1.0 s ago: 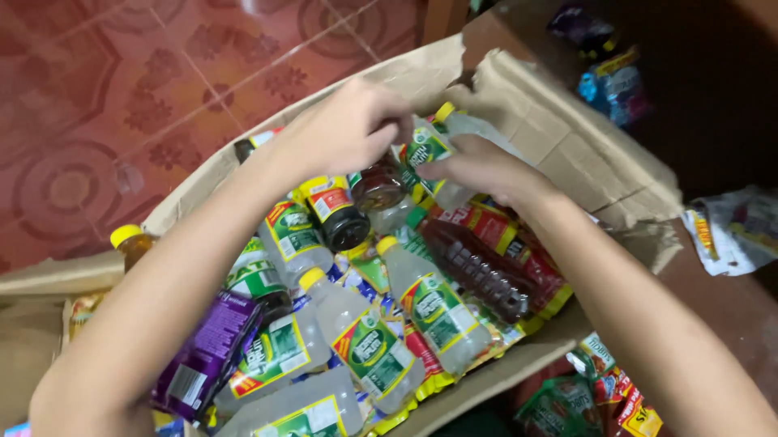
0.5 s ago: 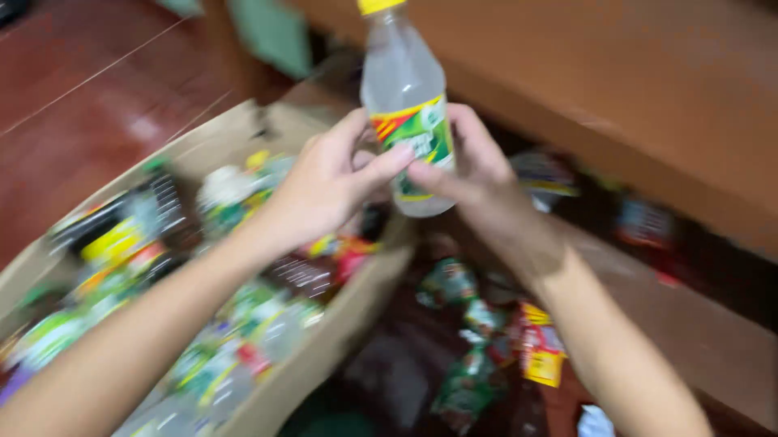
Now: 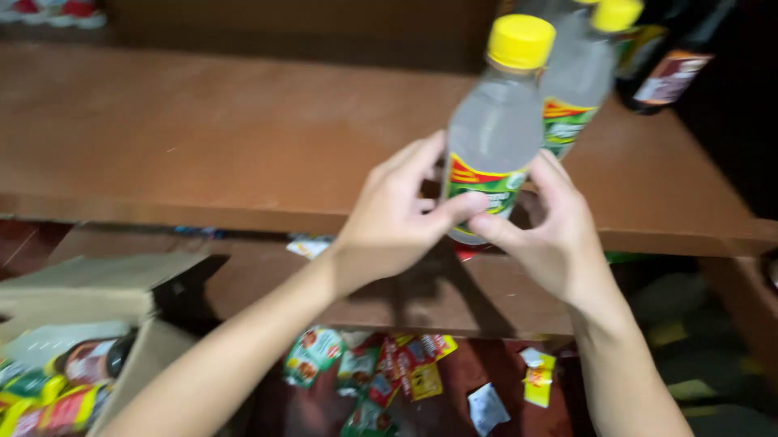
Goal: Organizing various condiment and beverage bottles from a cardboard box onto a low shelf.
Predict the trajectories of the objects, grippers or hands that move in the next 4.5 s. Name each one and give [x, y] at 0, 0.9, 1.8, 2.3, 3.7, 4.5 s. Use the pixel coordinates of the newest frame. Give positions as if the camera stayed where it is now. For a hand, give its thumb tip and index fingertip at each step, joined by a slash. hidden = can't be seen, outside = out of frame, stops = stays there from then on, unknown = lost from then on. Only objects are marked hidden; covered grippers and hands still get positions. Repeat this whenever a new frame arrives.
clear vinegar bottle with yellow cap and green label: [492, 146] [643, 116] [640, 123] [667, 147] hidden hidden
left hand: [481, 200]/[469, 127] [609, 163]/[584, 106] [586, 124]/[545, 89] [413, 157]/[387, 102] [60, 391]/[69, 379] outside/[17, 407]
right hand: [467, 220]/[481, 151] [591, 174]/[605, 121] [593, 174]/[625, 100] [484, 221]/[521, 211] [81, 379]/[84, 341] [70, 392]/[58, 354]

